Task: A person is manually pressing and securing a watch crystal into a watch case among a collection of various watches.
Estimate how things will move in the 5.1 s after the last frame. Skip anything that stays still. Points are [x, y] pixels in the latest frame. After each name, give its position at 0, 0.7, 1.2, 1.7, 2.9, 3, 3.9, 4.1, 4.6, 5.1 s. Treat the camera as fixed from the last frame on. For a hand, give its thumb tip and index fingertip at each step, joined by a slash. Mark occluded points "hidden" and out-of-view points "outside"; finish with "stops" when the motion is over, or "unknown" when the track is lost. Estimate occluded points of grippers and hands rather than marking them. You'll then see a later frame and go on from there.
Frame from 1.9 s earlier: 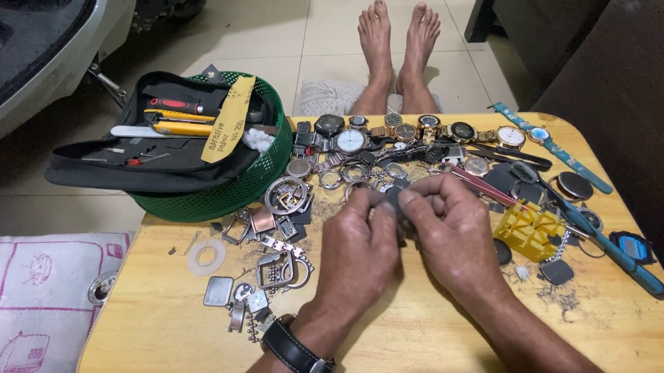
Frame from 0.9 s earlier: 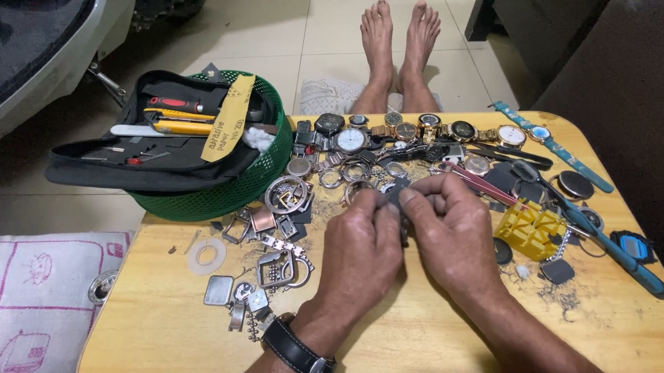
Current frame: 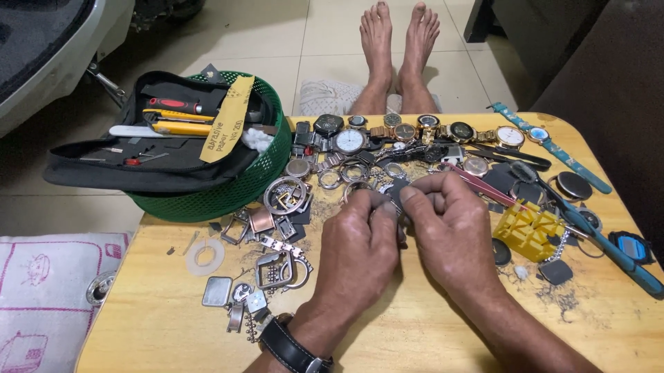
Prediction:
small dark abrasive paper piece: [398, 193] [394, 198] [392, 204] [394, 201] [392, 202] [397, 192] [390, 206] [394, 207] [396, 200] [397, 199]
right hand: [409, 199]/[410, 194] [408, 202]/[406, 200] [402, 204]/[399, 207] [407, 203]/[406, 201] [400, 204]/[402, 201] [406, 196]/[407, 194] [398, 209]/[392, 194] [401, 207]/[399, 190] [402, 200]/[402, 191] [404, 200]/[401, 189]

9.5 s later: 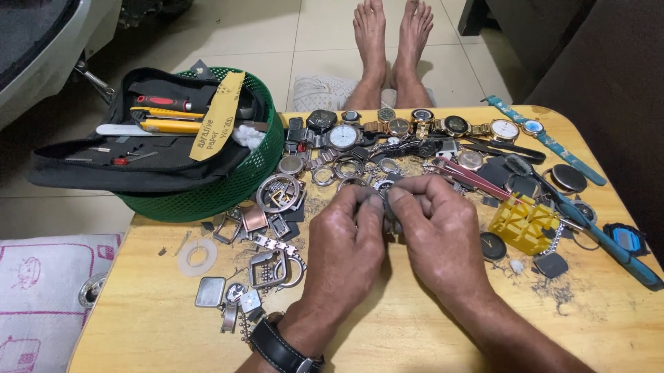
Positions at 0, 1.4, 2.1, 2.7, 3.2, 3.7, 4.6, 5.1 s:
left hand: [380, 208]/[388, 208] [386, 214]/[392, 219] [387, 211]/[394, 210] [387, 214]/[396, 221] [381, 205]/[393, 207] [387, 211]/[393, 219] [386, 214]/[393, 215] [384, 212]/[395, 201]
right hand: [397, 200]/[393, 194] [397, 196]/[393, 190] [399, 196]/[397, 193] [400, 193]/[400, 187] [400, 197]/[397, 190] [398, 197]/[397, 192] [400, 193]/[398, 189] [397, 190]/[396, 177]

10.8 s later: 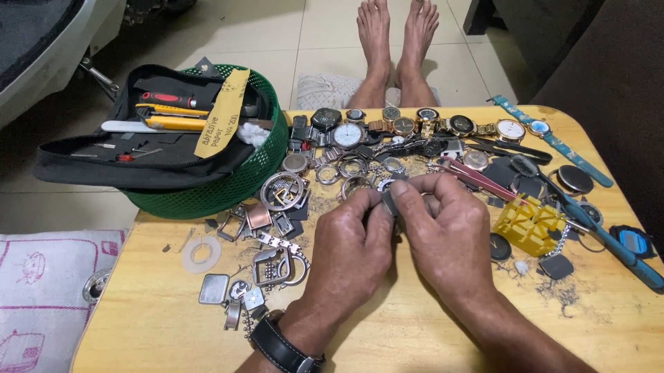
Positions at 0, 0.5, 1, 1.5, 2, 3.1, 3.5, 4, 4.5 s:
left hand: [392, 214]/[396, 219] [396, 210]/[400, 213] [395, 209]/[399, 214] [392, 211]/[399, 212] [398, 216]/[401, 223] [391, 213]/[396, 217] [382, 205]/[391, 203] stops

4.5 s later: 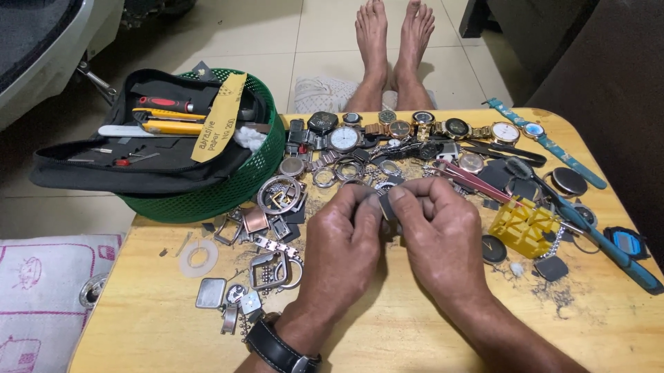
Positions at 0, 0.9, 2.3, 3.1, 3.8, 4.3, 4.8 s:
small dark abrasive paper piece: [388, 204] [391, 195] [392, 193] [388, 199] [395, 192] [389, 200] [391, 197]
left hand: [380, 207]/[390, 206] [389, 217]/[396, 218] [379, 204]/[390, 205] [381, 211]/[392, 210] [391, 216]/[397, 217] [387, 214]/[393, 221] [382, 211]/[395, 206]

